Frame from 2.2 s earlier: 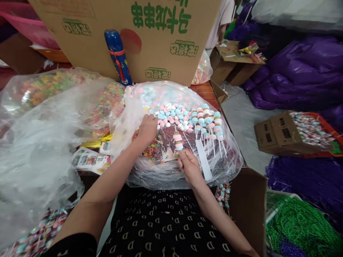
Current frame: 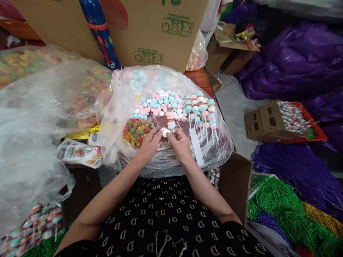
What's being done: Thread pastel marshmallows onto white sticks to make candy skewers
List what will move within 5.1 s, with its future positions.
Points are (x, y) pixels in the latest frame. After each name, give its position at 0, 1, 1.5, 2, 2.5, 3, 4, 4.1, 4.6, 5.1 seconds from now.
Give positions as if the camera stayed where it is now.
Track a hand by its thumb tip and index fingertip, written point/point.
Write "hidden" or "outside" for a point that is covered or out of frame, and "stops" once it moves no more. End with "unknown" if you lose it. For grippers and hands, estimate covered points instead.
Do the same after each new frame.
pastel marshmallow skewer: (171, 120) (165, 142) (167, 144) (166, 142) (167, 140) (164, 144) (163, 146) (163, 144) (194, 118) (211, 104)
pale pink and white marshmallow: (166, 132) (158, 127) (159, 129) (159, 128) (161, 126) (159, 131) (164, 135) (163, 134) (190, 104) (208, 95)
left hand: (163, 131)/(166, 132) (157, 125)/(158, 131) (161, 131)/(158, 130) (159, 128)/(158, 129) (156, 122)/(159, 127) (158, 121)/(161, 129) (170, 130)/(168, 132) (165, 124)/(165, 131) (155, 115)/(159, 115) (146, 120)/(146, 117)
right hand: (166, 132)/(168, 133) (170, 153)/(167, 159) (172, 153)/(167, 159) (168, 152)/(164, 157) (169, 151)/(164, 155) (167, 154)/(164, 160) (163, 154)/(159, 158) (164, 152)/(159, 157) (194, 135)/(186, 137) (212, 118)/(211, 112)

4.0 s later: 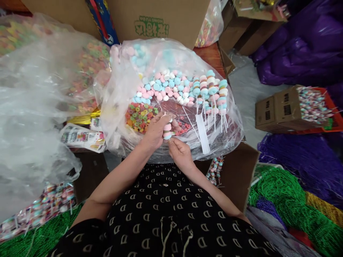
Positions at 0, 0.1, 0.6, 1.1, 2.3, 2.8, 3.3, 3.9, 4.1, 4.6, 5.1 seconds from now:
pastel marshmallow skewer: (168, 131) (168, 129) (202, 100) (223, 85) (220, 84) stops
pale pink and white marshmallow: (169, 120) (168, 118) (199, 83) (221, 74) stops
white stick: hidden hidden hidden hidden (168, 123) (194, 117) (201, 131) (188, 129) (188, 127) (186, 130) (185, 131)
pink marshmallow: hidden hidden hidden hidden hidden hidden (167, 96) (177, 115) (177, 121) (173, 122) (171, 122)
left hand: (176, 114)/(173, 117) (171, 107)/(171, 116) (160, 96)/(164, 97) (150, 102)/(149, 99) (167, 111)/(166, 115) (178, 118)/(178, 132) (164, 100)/(166, 93) (177, 117)/(181, 114) (177, 124)/(182, 117) (171, 119)/(172, 114) (174, 122)/(173, 117)
right hand: (168, 140)/(163, 145) (168, 138)/(164, 143) (202, 119)/(193, 122) (224, 102)/(223, 95) (180, 138)/(178, 136) (199, 118)/(193, 119) (204, 108)/(196, 111) (181, 115)/(178, 121) (178, 115)/(178, 123) (175, 119)/(175, 125) (176, 119)/(175, 126)

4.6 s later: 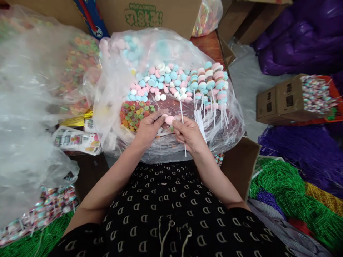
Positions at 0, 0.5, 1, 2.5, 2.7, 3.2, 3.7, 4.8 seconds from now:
white stick: (183, 128) (183, 130) (178, 144) (179, 135) (182, 130) (175, 134) (168, 131) (164, 123)
pink marshmallow: (169, 120) (168, 121) (165, 118) (178, 129) (179, 124) (172, 129) (165, 128) (164, 117)
left hand: (168, 117)/(169, 112) (171, 120)/(170, 115) (167, 119)/(165, 112) (178, 134)/(184, 128) (169, 130)/(178, 121) (149, 119)/(149, 123) (146, 124)/(148, 123) (166, 125)/(160, 122)
right hand: (171, 118)/(172, 123) (172, 117)/(172, 125) (169, 136)/(162, 139) (176, 132)/(179, 146) (178, 127)/(178, 136) (171, 133)/(169, 140) (165, 132)/(167, 142) (162, 129)/(159, 130)

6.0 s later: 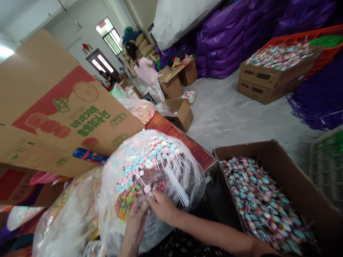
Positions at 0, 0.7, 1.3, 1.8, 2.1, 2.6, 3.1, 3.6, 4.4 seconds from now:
white stick: (150, 192) (155, 193) (151, 212) (152, 215) (149, 216) (151, 199) (148, 205) (148, 211) (147, 203)
pink marshmallow: (147, 188) (152, 189) (148, 208) (149, 211) (147, 213) (149, 196) (145, 202) (145, 207) (144, 201)
green gummy ring: hidden (148, 193) (138, 201) (136, 200) (138, 205) (146, 194) (143, 200) (142, 205) (141, 200)
yellow gummy ring: hidden hidden hidden hidden hidden hidden hidden (132, 199) (139, 199)
left hand: (145, 199)/(146, 195) (150, 191)/(150, 188) (137, 199)/(139, 200) (134, 200)/(137, 201) (134, 205)/(142, 202) (133, 196)/(137, 193) (133, 197)/(133, 193) (131, 198)/(131, 195) (139, 198)/(142, 198)
right hand: (149, 196)/(151, 201) (151, 201)/(150, 205) (148, 217)/(149, 224) (147, 219)/(151, 227) (145, 220)/(150, 229) (146, 205)/(152, 210) (143, 211)/(149, 216) (145, 215)/(150, 222) (140, 208)/(151, 214)

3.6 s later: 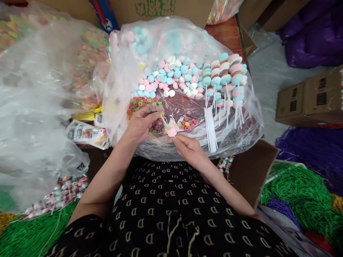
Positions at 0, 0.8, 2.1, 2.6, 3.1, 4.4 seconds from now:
white stick: (175, 137) (180, 130) (189, 109) (188, 113) (189, 112) (183, 137)
pink marshmallow: (171, 132) (177, 126) (188, 100) (188, 104) (189, 104) (181, 131)
green gummy ring: (168, 128) (173, 124) (187, 95) (186, 98) (188, 98) (177, 126)
yellow gummy ring: (161, 114) (172, 121) (186, 93) (185, 96) (188, 96) (176, 125)
white marshmallow: hidden hidden (178, 110) (177, 115) (178, 119) (168, 112)
left hand: (162, 113)/(160, 110) (177, 121)/(173, 121) (175, 114)/(180, 106) (176, 118)/(174, 113) (173, 122)/(180, 114) (173, 114)/(171, 107)
right hand: (172, 139)/(169, 145) (175, 131)/(176, 141) (178, 106)/(179, 108) (175, 116)/(180, 113) (176, 110)/(182, 115) (179, 137)/(176, 144)

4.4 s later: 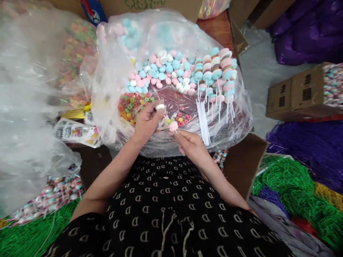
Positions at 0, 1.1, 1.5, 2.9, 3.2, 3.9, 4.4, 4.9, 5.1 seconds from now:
white stick: (176, 132) (172, 132) (171, 134) (178, 120) (186, 119) (179, 124) (170, 131) stops
pink marshmallow: (174, 126) (169, 126) (168, 127) (176, 114) (185, 112) (177, 118) (167, 125) (167, 126) (167, 128)
green gummy ring: (170, 122) (166, 121) (166, 122) hidden (184, 107) (176, 114) (164, 121) (163, 122) (162, 125)
yellow gummy ring: (168, 121) (165, 119) (165, 120) hidden (183, 106) (174, 112) (163, 120) (162, 121) (161, 124)
white marshmallow: (160, 108) (159, 109) (164, 112) (172, 104) (183, 101) (173, 108) (159, 117) (159, 117) (159, 121)
left hand: (165, 109)/(163, 102) (163, 109)/(162, 108) (165, 113)/(167, 107) (173, 101)/(177, 100) (149, 107)/(150, 107) (142, 115)/(145, 115) (148, 106)/(148, 106) (149, 104)/(145, 106) (150, 107)/(148, 108)
right hand: (172, 132)/(169, 140) (168, 134)/(173, 145) (166, 133)/(162, 140) (177, 120)/(174, 129) (185, 118)/(182, 127) (178, 125)/(173, 131) (169, 133)/(166, 139) (169, 134)/(166, 139) (170, 136)/(166, 142)

